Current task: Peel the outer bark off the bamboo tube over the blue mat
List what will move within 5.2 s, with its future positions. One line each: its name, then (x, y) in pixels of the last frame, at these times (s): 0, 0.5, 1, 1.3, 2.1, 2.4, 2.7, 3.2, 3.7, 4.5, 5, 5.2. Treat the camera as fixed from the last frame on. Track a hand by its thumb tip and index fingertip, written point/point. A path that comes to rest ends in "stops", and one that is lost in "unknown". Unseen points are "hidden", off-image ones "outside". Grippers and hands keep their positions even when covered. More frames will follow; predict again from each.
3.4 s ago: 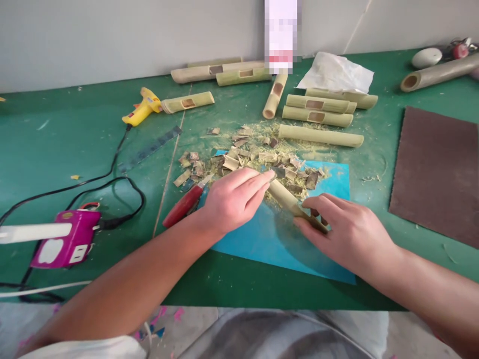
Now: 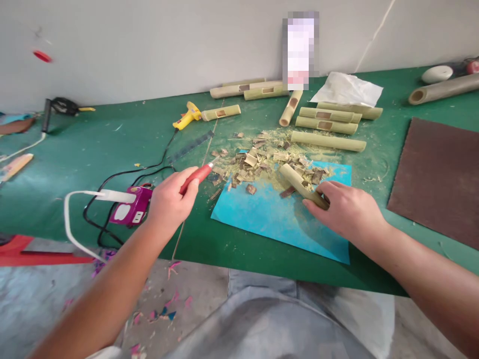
red-handled knife: (195, 178) (210, 195) (202, 191) (211, 194) (192, 193) (201, 190) (204, 194) (206, 190) stops
blue mat: (284, 206) (284, 206) (284, 206) (284, 206) (284, 206) (284, 206) (284, 206) (284, 206) (284, 204) (289, 194) (290, 203) (285, 203)
left hand: (196, 182)/(198, 171) (213, 201)/(210, 185) (206, 193)/(204, 179) (211, 197)/(212, 182) (191, 197)/(189, 181) (204, 203)/(203, 186) (217, 207)/(216, 196) (223, 207)/(222, 190) (218, 191)/(220, 192) (225, 184)/(221, 196) (233, 200)/(237, 196) (225, 202)/(226, 200)

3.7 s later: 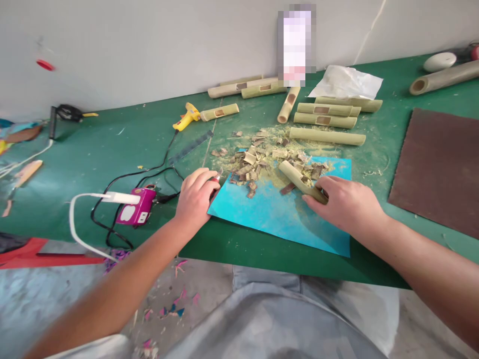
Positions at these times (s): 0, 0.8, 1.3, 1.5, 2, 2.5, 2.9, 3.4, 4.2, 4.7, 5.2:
blue mat: (284, 200) (288, 190) (290, 199) (285, 200) stops
left hand: (219, 189)/(221, 190) (225, 182)/(222, 194) (234, 198)/(238, 194) (226, 200)/(227, 198) (215, 163)/(218, 160) (228, 156)/(230, 149) (229, 157)/(230, 152) (247, 171)/(247, 148) (244, 138)/(246, 134) (254, 146)/(254, 143) (266, 148)/(272, 136)

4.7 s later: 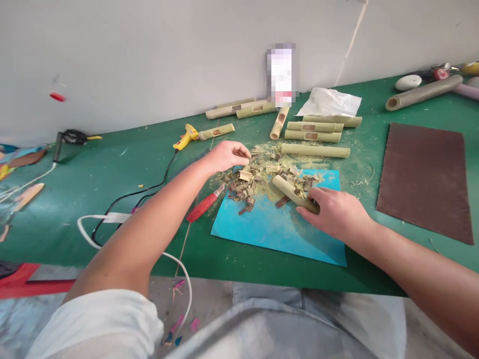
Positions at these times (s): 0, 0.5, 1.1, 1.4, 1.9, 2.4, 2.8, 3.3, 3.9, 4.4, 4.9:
green bamboo tube with notch: (296, 195) (294, 195) (295, 196) (295, 196) (294, 197) (291, 203) (290, 205) (287, 211) (303, 186) (304, 184) (295, 199)
pile of bamboo chips and shavings: (263, 177) (262, 178) (262, 179) (262, 180) (265, 181) (266, 182) (267, 182) (267, 183) (269, 186) (265, 183) (265, 183)
left hand: (248, 163)/(249, 159) (260, 164)/(265, 152) (256, 167)/(262, 162) (259, 160)/(264, 156) (261, 166)/(275, 168) (266, 163)/(282, 158) (273, 166)/(293, 160) (274, 169)/(295, 160) (264, 181)/(268, 181) (280, 203)/(281, 205) (270, 184)/(271, 184)
right hand: (302, 207)/(314, 208) (301, 207)/(313, 208) (301, 207)/(312, 207) (302, 208)/(314, 208) (303, 209)/(314, 209) (300, 214)/(311, 213) (301, 217)/(310, 215) (298, 223)/(306, 220) (307, 201)/(320, 202) (307, 199)/(322, 200) (300, 210)/(313, 211)

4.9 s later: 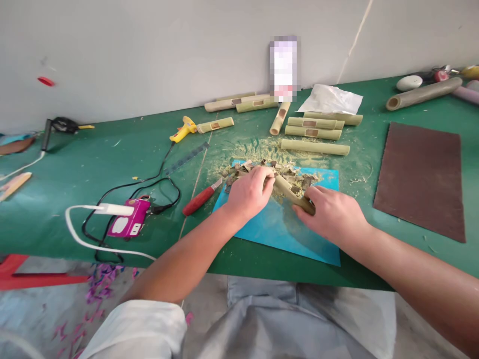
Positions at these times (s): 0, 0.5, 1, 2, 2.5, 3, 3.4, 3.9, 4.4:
left hand: (269, 179)/(270, 178) (276, 188)/(278, 181) (278, 190)/(282, 183) (278, 192)/(281, 185) (278, 189)/(282, 184) (276, 190)/(281, 184) (276, 191)/(280, 187) (276, 191)/(281, 185) (262, 175)/(268, 170)

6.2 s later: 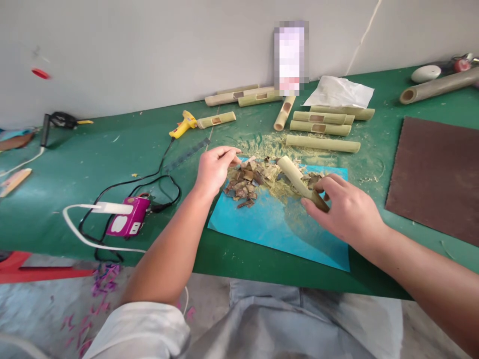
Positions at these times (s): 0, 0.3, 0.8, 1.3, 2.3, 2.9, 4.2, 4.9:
green bamboo tube with notch: (302, 184) (303, 185) (299, 193) (297, 194) (296, 196) (295, 196) (298, 198) (294, 195)
left hand: (234, 151)/(240, 152) (238, 154)/(243, 154) (278, 180)/(286, 172) (281, 185)/(285, 180) (282, 186)/(286, 182) (281, 186)/(285, 182) (280, 187)/(285, 182) (285, 194)/(289, 189)
right hand: (306, 200)/(317, 197) (306, 202)/(318, 199) (299, 206)/(312, 205) (299, 207)/(311, 206) (300, 209)/(311, 207) (300, 209)/(311, 208) (301, 208)/(313, 207) (302, 208)/(313, 211)

